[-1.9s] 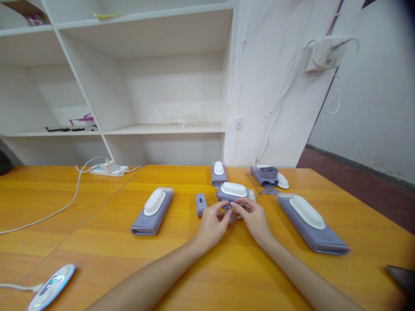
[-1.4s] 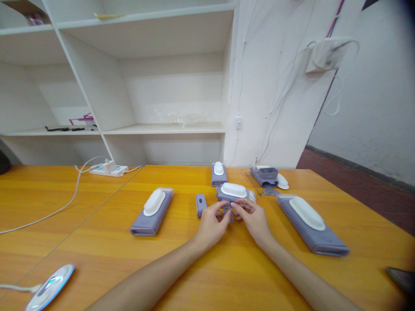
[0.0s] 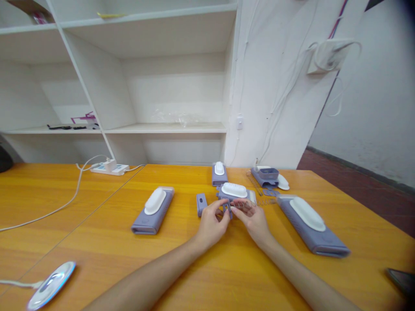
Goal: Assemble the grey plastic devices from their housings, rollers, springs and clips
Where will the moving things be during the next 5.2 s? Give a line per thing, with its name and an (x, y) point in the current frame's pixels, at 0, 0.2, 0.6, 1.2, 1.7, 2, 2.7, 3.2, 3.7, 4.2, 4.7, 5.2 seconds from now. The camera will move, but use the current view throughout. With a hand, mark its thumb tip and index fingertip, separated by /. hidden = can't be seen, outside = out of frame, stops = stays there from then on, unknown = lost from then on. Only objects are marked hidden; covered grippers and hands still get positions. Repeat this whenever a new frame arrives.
long metal coil spring: (254, 204) (253, 204) (251, 206) (244, 210) (249, 210) (248, 208) (245, 209) (243, 202) stops
left hand: (231, 211)/(230, 201) (230, 211)/(230, 201) (227, 210)/(224, 193) (228, 210)/(223, 203) (231, 211)/(225, 202) (226, 206)/(222, 198) (225, 204)/(220, 199) (231, 210)/(225, 199) stops

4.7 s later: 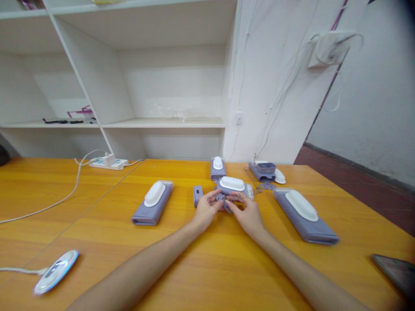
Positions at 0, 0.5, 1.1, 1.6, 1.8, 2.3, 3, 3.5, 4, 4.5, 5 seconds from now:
long metal coil spring: (239, 194) (238, 193) (239, 193) (239, 198) (238, 196) (235, 197) (233, 198) (231, 193) (227, 201) (230, 193) (234, 195)
left hand: (227, 201)/(223, 190) (227, 202)/(224, 190) (226, 202)/(222, 189) (227, 203)/(224, 191) (228, 207)/(225, 191) (226, 204)/(226, 191) (227, 212)/(232, 196) (227, 209)/(229, 191) (227, 208)/(228, 191) (228, 209)/(229, 193) (227, 205)/(227, 192)
right hand: (228, 201)/(230, 195) (229, 200)/(231, 195) (226, 205)/(227, 196) (226, 204)/(228, 199) (225, 205)/(228, 201) (225, 207)/(224, 199) stops

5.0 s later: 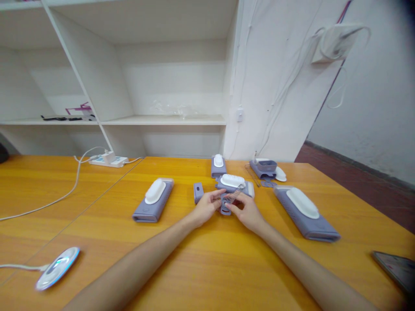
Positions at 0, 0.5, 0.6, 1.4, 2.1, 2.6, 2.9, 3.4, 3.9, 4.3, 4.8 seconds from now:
small flat grey plastic plate: (225, 205) (225, 207) (226, 205) (226, 200) (226, 195) (226, 197) (227, 198) (227, 198) (227, 205) (223, 214) (274, 213)
long metal coil spring: (235, 193) (234, 203) (227, 199) (226, 193) (222, 185) (229, 186) (230, 187) (230, 187) (230, 190) (243, 202) (259, 203)
grey plastic end cap with slot: (198, 192) (198, 192) (198, 192) (198, 192) (198, 192) (198, 192) (198, 192) (198, 192) (198, 192) (198, 192) (208, 195)
left hand: (228, 203)/(228, 190) (227, 206)/(230, 192) (228, 205)/(230, 191) (228, 200)/(225, 189) (222, 195)/(216, 192) (222, 193)/(216, 192) (223, 193)/(217, 192) (222, 193)/(217, 192) (224, 196)/(220, 193) (222, 201)/(222, 198) (206, 190)/(198, 178)
right hand: (227, 204)/(223, 198) (226, 204)/(223, 200) (227, 204)/(224, 200) (230, 199)/(229, 193) (227, 200)/(228, 189) (226, 202)/(227, 193) (227, 203)/(227, 194) (227, 202)/(227, 194) (230, 201)/(234, 184) (239, 197)/(238, 185) (244, 189)/(237, 192)

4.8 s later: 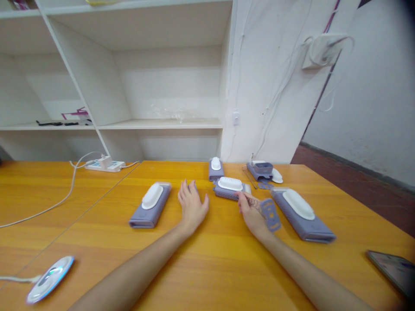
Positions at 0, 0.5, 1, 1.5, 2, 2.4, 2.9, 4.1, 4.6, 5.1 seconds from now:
small flat grey plastic plate: (270, 215) (277, 204) (270, 203) (267, 213) (265, 211) (266, 209) (267, 210) (267, 208) (262, 212) (271, 210)
long metal coil spring: (256, 206) (259, 199) (251, 200) (245, 207) (244, 206) (245, 205) (245, 205) (245, 205) (243, 207) (249, 204)
grey plastic end cap with slot: (202, 197) (212, 201) (218, 204) (219, 205) (220, 205) (220, 205) hidden (220, 205) stops
left hand: (204, 194)/(195, 181) (218, 212)/(218, 191) (227, 218)/(221, 189) stops
right hand: (240, 192)/(234, 195) (232, 196)/(231, 195) (225, 202)/(227, 201) (225, 205)/(223, 200) (224, 204)/(222, 202) (225, 204)/(222, 204) (225, 203)/(222, 202) (224, 203)/(221, 204) (223, 206)/(221, 204) (230, 201)/(228, 199)

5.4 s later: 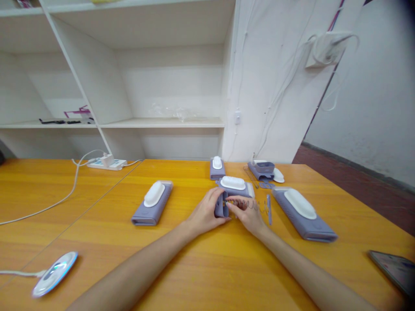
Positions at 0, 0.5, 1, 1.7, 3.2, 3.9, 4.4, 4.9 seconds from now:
small flat grey plastic plate: (270, 209) (269, 211) (269, 211) (270, 211) (262, 216) (252, 187) (220, 182) (217, 188)
long metal coil spring: (248, 205) (248, 206) (247, 205) (247, 206) (244, 211) (234, 191) (206, 184) (206, 189)
grey plastic end cap with slot: (221, 205) (221, 204) (221, 203) (221, 204) (222, 209) (214, 196) (190, 186) (193, 189)
left hand: (229, 220)/(227, 191) (229, 219)/(227, 190) (230, 220)/(226, 190) (230, 220)/(226, 190) (231, 225)/(227, 195) (223, 204)/(214, 183) (194, 193)/(193, 175) (195, 199)/(196, 180)
right hand: (228, 203)/(226, 200) (228, 203)/(226, 201) (227, 204)/(225, 201) (228, 204)/(225, 202) (224, 209)/(223, 214) (232, 201)/(230, 186) (239, 196)/(243, 178) (235, 199)/(243, 183)

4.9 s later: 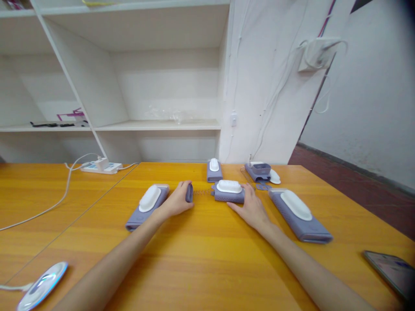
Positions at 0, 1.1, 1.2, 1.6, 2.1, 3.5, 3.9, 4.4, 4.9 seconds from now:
grey plastic end cap with slot: (189, 193) (195, 196) (195, 196) (196, 196) (199, 199) (199, 198) (199, 199) (202, 203) (203, 202)
grey housing with white oval top: (230, 192) (224, 198) (224, 198) (224, 198) (224, 199) (225, 199) (225, 199) (224, 203) (223, 202)
left hand: (191, 202)/(193, 183) (204, 211)/(201, 185) (204, 211)/(201, 185) (205, 211)/(202, 186) (208, 213)/(206, 187) (210, 212)/(205, 186) (209, 210)/(209, 192) (211, 219)/(208, 191) (214, 218)/(208, 187)
right hand: (232, 202)/(240, 185) (228, 210)/(233, 189) (229, 210)/(233, 188) (228, 211)/(231, 190) (228, 212)/(229, 192) stops

